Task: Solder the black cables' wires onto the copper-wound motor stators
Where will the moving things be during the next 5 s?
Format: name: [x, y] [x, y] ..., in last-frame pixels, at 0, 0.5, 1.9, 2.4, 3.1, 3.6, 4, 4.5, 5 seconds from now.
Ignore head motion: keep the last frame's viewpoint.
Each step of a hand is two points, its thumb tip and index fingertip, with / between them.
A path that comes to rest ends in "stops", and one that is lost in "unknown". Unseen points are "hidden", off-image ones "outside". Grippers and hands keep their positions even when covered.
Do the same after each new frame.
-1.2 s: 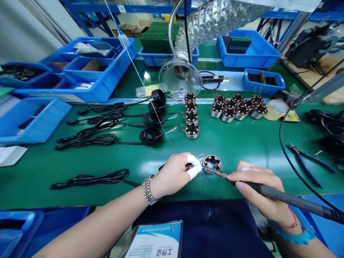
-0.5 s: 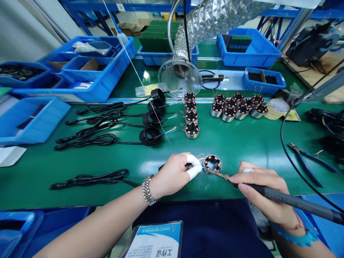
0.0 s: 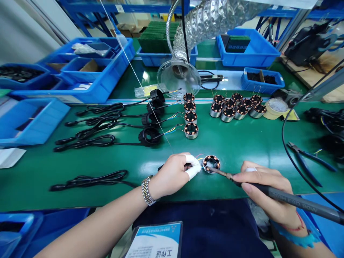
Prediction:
soldering iron: [274, 193] [305, 171] hidden hidden hidden hidden hidden hidden hidden
copper-wound motor stator: [211, 164] [211, 164] [211, 164] [211, 164] [220, 182] [218, 167] stops
black cable with round cap: [110, 178] [111, 179] [111, 176] [109, 178] [113, 190] [106, 182] [107, 181] [112, 180] [111, 180]
right hand: [246, 186]/[234, 181] [276, 159]/[272, 151] [265, 133]/[264, 127] [212, 175]/[212, 170] [214, 160]/[213, 185] [221, 178]/[220, 171] [210, 161]/[207, 163] stops

